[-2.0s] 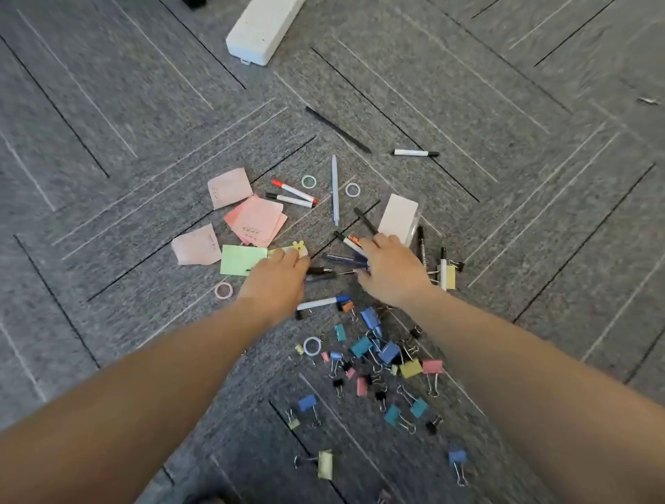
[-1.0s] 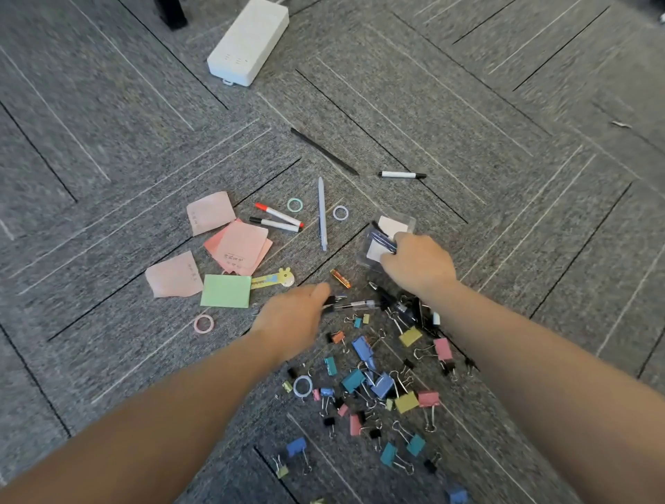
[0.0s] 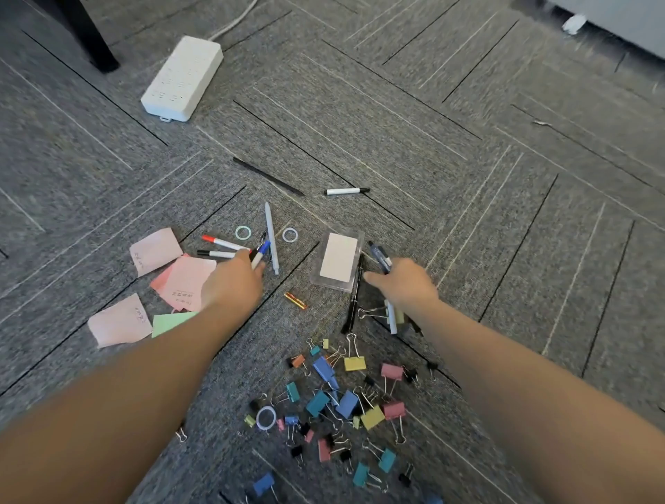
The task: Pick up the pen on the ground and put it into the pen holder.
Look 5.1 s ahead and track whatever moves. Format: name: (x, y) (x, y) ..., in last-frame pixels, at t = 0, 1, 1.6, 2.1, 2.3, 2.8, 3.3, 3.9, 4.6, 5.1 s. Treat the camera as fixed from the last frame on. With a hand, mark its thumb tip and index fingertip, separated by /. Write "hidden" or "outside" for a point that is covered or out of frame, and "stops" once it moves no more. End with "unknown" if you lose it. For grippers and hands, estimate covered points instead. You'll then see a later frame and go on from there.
bunch of markers and pens with a blue-capped marker: (258, 255) (233, 239) (246, 248) (216, 241) (226, 244) (269, 221) (309, 262) (226, 271) (159, 280) outside
bunch of dark pens: (382, 262) (343, 172) (320, 181) (256, 178) (267, 185) (379, 246) (375, 266) (326, 240) (204, 243) (27, 80)
white marker with black cap: (392, 317) (392, 317) (392, 317) (392, 317) (392, 317) (392, 317) (383, 318) (274, 248) hidden hidden
left hand: (260, 258)/(246, 261) (217, 253)/(210, 234) (227, 259)/(227, 242) (216, 255)/(206, 249) (226, 258)/(216, 248) (265, 234)/(259, 227) (302, 275)/(293, 268) (227, 287)/(211, 280) (159, 294)/(141, 284) outside
right hand: (369, 275)/(386, 283) (362, 192)/(362, 183) (330, 201)/(338, 194) (279, 193)/(284, 186) (290, 202)/(291, 192) (379, 265)/(394, 266) (381, 290)/(388, 282) (329, 259)/(339, 254) (235, 244)/(228, 230) (118, 177)/(139, 182)

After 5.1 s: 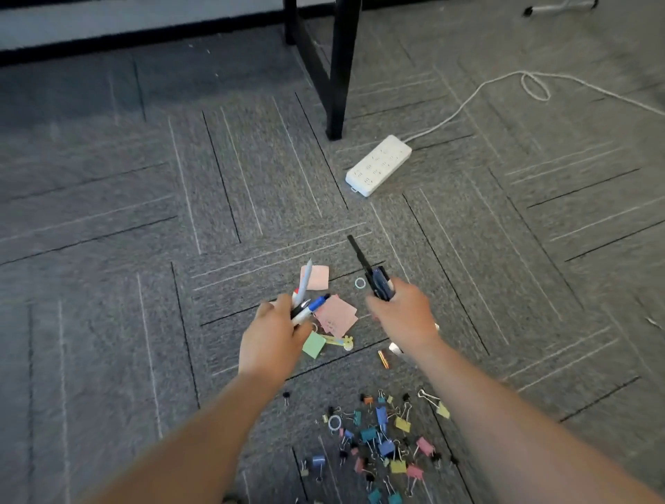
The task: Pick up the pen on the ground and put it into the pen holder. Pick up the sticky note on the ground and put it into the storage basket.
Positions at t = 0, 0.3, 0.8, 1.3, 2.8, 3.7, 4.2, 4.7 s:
bunch of markers and pens with a blue-capped marker: (303, 307) (104, 77) hidden hidden hidden hidden hidden hidden
left hand: (302, 318)/(294, 313) (127, 148)/(100, 135) unknown
right hand: (367, 296)/(378, 307) (312, 83)/(343, 76) unknown

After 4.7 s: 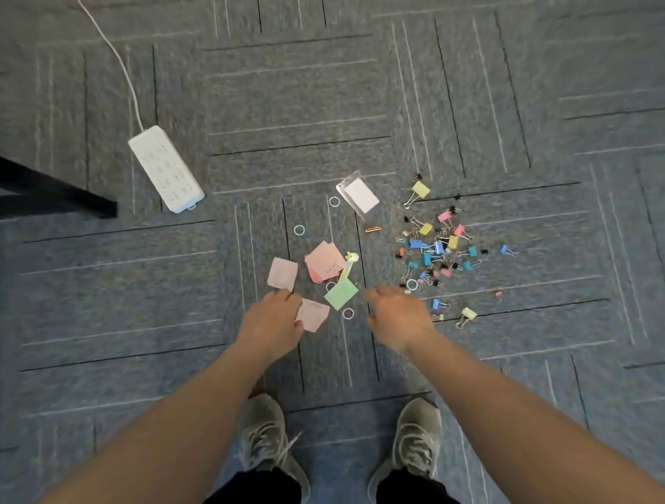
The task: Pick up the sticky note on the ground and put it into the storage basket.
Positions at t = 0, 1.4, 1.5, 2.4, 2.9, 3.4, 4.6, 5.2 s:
pink sticky note: (283, 273) (284, 271) (278, 264) (290, 251) hidden hidden hidden hidden
crumpled pink sticky note: (313, 315) (287, 279) (284, 274) (295, 276) (291, 276) (300, 281) hidden hidden
stack of pink sticky notes: (324, 261) (324, 261) (327, 272) (309, 269) (306, 267) (313, 273) (290, 279) (265, 279)
green sticky note: (341, 294) (317, 265) (326, 255) (308, 254) (303, 252) (314, 258) (289, 264) (258, 257)
white card in clear sleeve: (359, 194) (359, 194) (359, 194) (357, 195) (358, 253) (348, 269) (340, 272) (305, 241)
yellow giraffe utility knife: (348, 266) (348, 266) (348, 266) (348, 266) (348, 266) (348, 266) hidden (292, 228)
left hand: (300, 317)/(299, 303) (284, 274)/(280, 273) (279, 263)/(279, 268) (301, 262)/(301, 254) (297, 259)/(295, 247) (304, 264)/(307, 256) (277, 270)/(281, 262) (235, 266)/(238, 259)
right hand: (372, 311)/(366, 294) (319, 271)/(319, 261) (324, 261)/(324, 256) (355, 207)/(378, 189) (362, 254)/(361, 253) (353, 271)/(356, 271) (335, 270)/(340, 265) (303, 239)/(309, 239)

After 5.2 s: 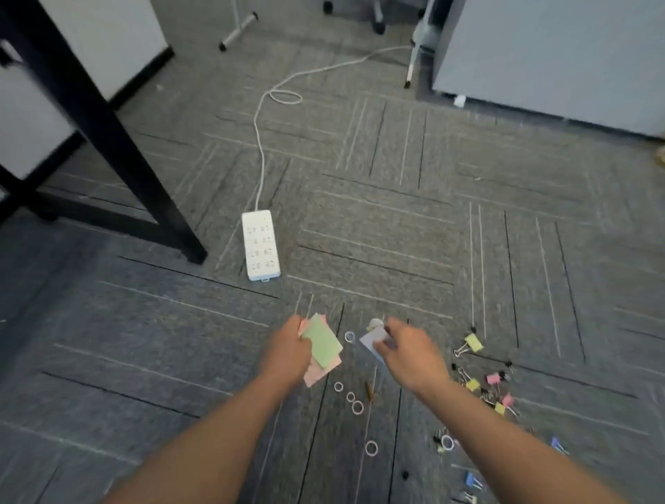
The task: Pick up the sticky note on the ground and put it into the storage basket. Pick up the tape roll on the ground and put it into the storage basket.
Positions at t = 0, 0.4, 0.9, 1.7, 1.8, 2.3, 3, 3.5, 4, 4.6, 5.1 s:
pale blue tape roll: (387, 315) (387, 315) (387, 315) (387, 315) (387, 315) (387, 315) (387, 315) (387, 315) (385, 316) (412, 361) hidden
small pink tape roll: (339, 387) (339, 387) (339, 387) (339, 387) (339, 387) (339, 387) (334, 384) (334, 343) hidden hidden hidden

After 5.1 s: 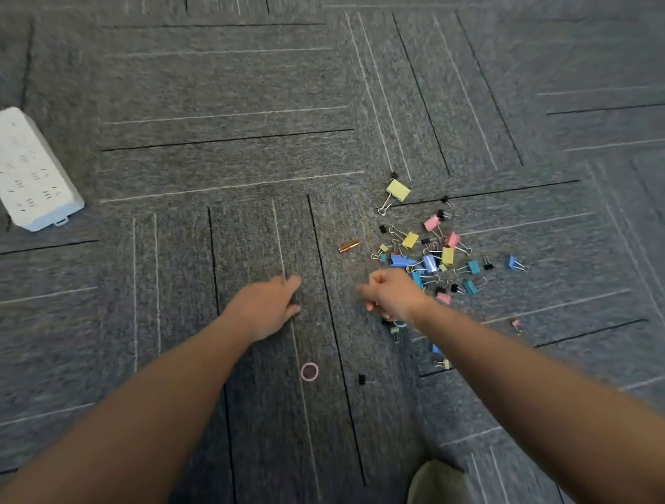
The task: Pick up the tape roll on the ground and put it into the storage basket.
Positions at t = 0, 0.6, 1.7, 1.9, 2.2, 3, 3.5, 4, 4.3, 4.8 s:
pink tape roll: (310, 371) (310, 371) (317, 373) (329, 400) (331, 396) hidden hidden hidden hidden hidden
left hand: (300, 303)/(292, 289) (290, 303)/(281, 305) (306, 362)/(312, 357) (334, 365)/(322, 357) (329, 396)/(332, 378) (329, 264)/(323, 270) unknown
right hand: (358, 290)/(374, 295) (361, 254)/(349, 239) (396, 294)/(397, 296) (416, 291)/(415, 295) (430, 294)/(429, 294) (377, 318)/(388, 324) unknown

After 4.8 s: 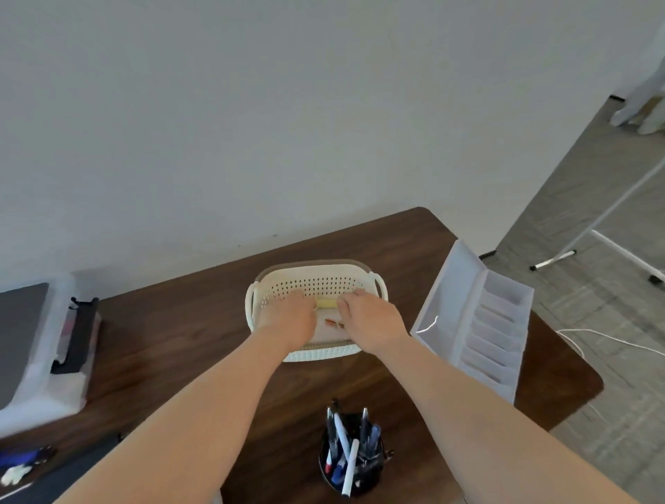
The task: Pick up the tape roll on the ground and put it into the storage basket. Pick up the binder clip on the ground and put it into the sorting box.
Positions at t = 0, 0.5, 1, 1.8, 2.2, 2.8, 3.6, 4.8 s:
left hand: (312, 311)/(313, 311) (624, 420)/(600, 426) outside outside outside outside outside outside
right hand: (338, 298)/(341, 306) (662, 482)/(648, 483) outside outside outside outside outside outside

